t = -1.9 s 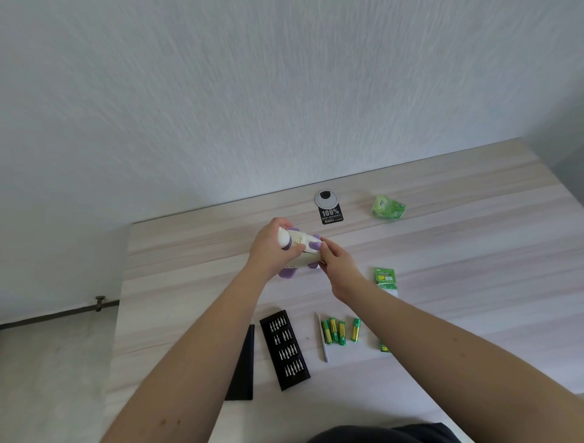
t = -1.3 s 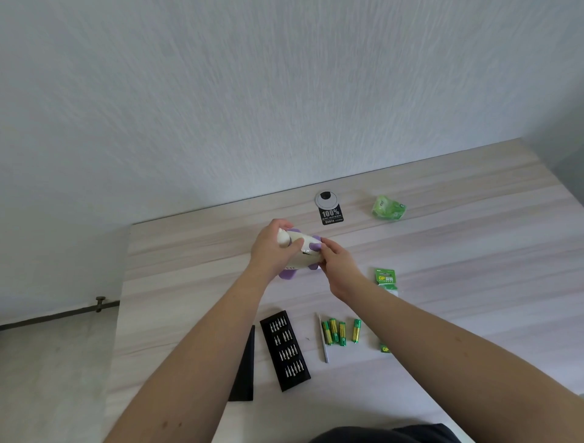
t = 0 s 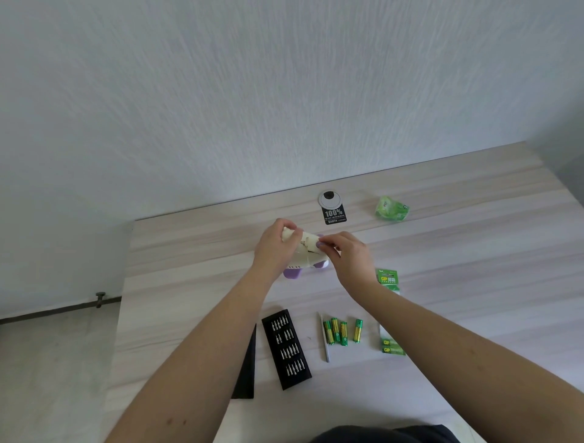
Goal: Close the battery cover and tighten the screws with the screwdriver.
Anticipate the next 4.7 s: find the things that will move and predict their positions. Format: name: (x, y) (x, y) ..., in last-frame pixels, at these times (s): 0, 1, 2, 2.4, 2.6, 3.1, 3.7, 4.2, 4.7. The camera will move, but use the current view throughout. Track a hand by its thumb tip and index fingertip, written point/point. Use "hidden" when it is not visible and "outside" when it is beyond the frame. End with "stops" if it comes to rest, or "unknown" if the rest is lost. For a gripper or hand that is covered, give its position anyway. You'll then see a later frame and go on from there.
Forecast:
left hand: (301, 230)/(299, 229) (312, 244)/(299, 227) (308, 246)/(299, 230) (306, 257)/(296, 228) (304, 261)/(295, 229) stops
right hand: (322, 243)/(321, 240) (322, 246)/(323, 248) (317, 246)/(317, 244) (304, 239)/(308, 236) (302, 239)/(304, 239) (296, 242)/(304, 238) (307, 238)/(308, 238) (306, 236)/(302, 242) (305, 246)/(307, 238)

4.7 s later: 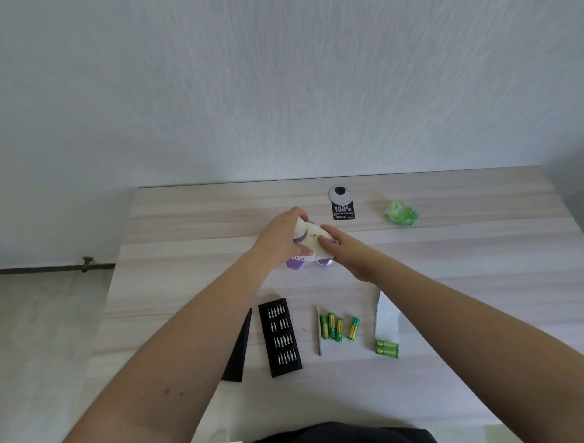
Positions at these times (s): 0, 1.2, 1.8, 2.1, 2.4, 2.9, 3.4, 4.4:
white and purple toy: (306, 246) (308, 257) (305, 261) (305, 259) (304, 262) (302, 264) (294, 277) (294, 277)
left hand: (310, 255)/(306, 224) (309, 268)/(308, 236) (306, 268)/(301, 237) (307, 265)/(301, 233) (306, 270)/(300, 238) (301, 269)/(298, 221) (308, 318)/(298, 312) (303, 322)/(307, 323)
right hand: (315, 237)/(316, 230) (320, 263)/(322, 243) (317, 252)/(319, 243) (318, 250)/(320, 241) (317, 256)/(320, 245) (335, 274)/(341, 264) (325, 327)/(326, 331) (323, 345)/(326, 353)

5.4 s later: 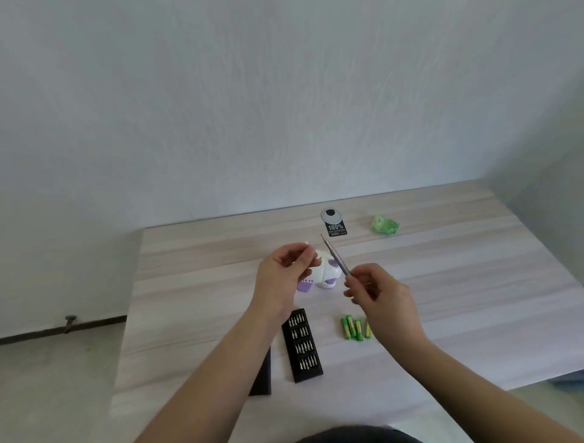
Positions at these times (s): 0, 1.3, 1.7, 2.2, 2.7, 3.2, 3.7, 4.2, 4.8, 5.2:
silver screwdriver: (338, 258) (327, 260) (336, 267) (340, 270) (361, 262) (369, 241) (364, 241) (360, 240) (352, 249) (342, 255)
small metal screwdriver bit: (323, 237) (301, 244) (308, 250) (321, 256) (336, 246) (352, 231) (346, 233) (341, 232) (332, 243) (324, 252)
left hand: (312, 253)/(313, 248) (292, 236)/(301, 240) (300, 241)/(309, 247) (317, 247)/(324, 252) (330, 238)/(345, 247) (332, 224)/(349, 231) (337, 231)/(343, 230) (330, 229)/(339, 233) (331, 263)/(315, 238) (327, 263)/(307, 238)
right hand: (348, 280)/(350, 281) (350, 278)/(348, 276) (355, 283)/(354, 280) (353, 272)/(343, 276) (356, 262)/(353, 257) (371, 246)/(367, 243) (364, 246)/(362, 243) (359, 243)/(356, 240) (347, 246)/(346, 248) (334, 254)/(337, 253)

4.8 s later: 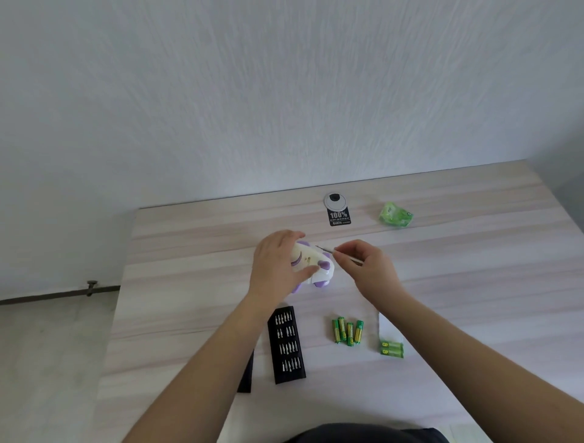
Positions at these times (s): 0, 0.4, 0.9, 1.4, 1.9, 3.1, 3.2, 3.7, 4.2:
silver screwdriver: (341, 256) (332, 259) (328, 259) (326, 258) (308, 254) stops
small metal screwdriver bit: (318, 247) (312, 254) (309, 257) (308, 258) hidden hidden hidden hidden hidden
right hand: (336, 252)/(335, 254) (322, 257)/(326, 256) (321, 257)/(324, 259) (321, 257)/(323, 258) (322, 243)/(317, 246) (305, 242)/(315, 240) (306, 247)/(311, 239) (305, 247)/(322, 247) (306, 248)/(314, 246)

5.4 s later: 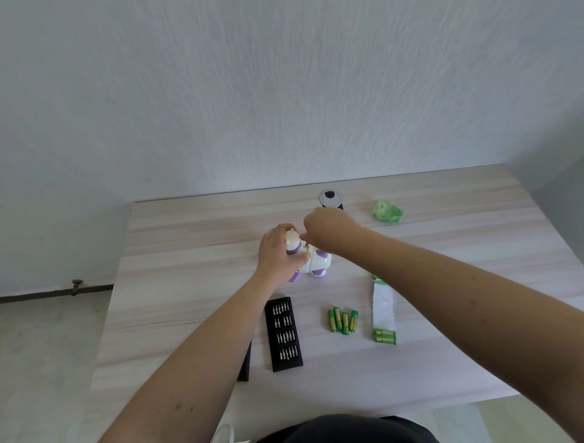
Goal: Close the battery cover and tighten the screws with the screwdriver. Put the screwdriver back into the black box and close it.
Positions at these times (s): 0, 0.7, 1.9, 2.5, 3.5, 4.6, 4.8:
silver screwdriver: (307, 244) (305, 246) (306, 245) (317, 231) (319, 270) (294, 345) (294, 352)
small metal screwdriver bit: hidden hidden hidden (304, 230) (306, 256) (300, 318) (303, 327)
left hand: (306, 254)/(297, 235) (306, 253)/(297, 234) (305, 253)/(297, 235) (306, 255)/(297, 235) (280, 265)/(284, 261) (299, 327)/(298, 326) (304, 329)/(304, 328)
right hand: (306, 232)/(322, 238) (317, 241)/(314, 237) (313, 230)/(320, 240) (323, 221)/(325, 234) (326, 277)/(321, 276) (302, 322)/(300, 324) (303, 327)/(305, 327)

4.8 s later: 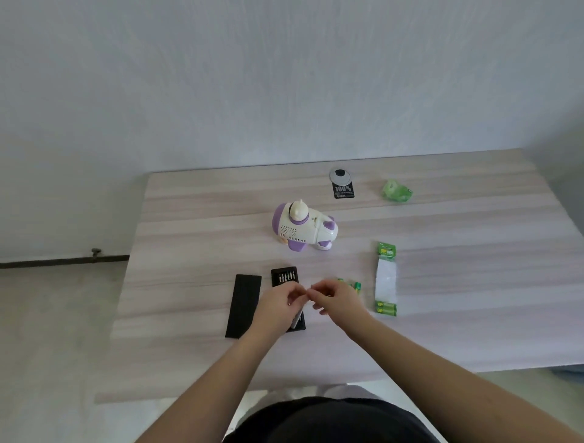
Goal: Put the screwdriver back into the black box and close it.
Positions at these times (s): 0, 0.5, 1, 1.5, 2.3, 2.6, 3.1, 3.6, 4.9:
silver screwdriver: (298, 313) (300, 309) (278, 310) (278, 289) stops
small metal screwdriver bit: (308, 291) (303, 299) (300, 288) (297, 287) (289, 286) stops
left hand: (308, 293)/(308, 293) (303, 305)/(303, 302) (275, 298)/(274, 295) (278, 287)/(276, 285) (277, 291)/(275, 280) stops
right hand: (307, 291)/(309, 292) (303, 295)/(305, 296) (303, 290)/(302, 290) (298, 288)/(298, 288) (289, 283)/(291, 284) (289, 283)/(291, 284) (288, 285)/(290, 285) (289, 287)/(291, 286) (286, 282)/(295, 280)

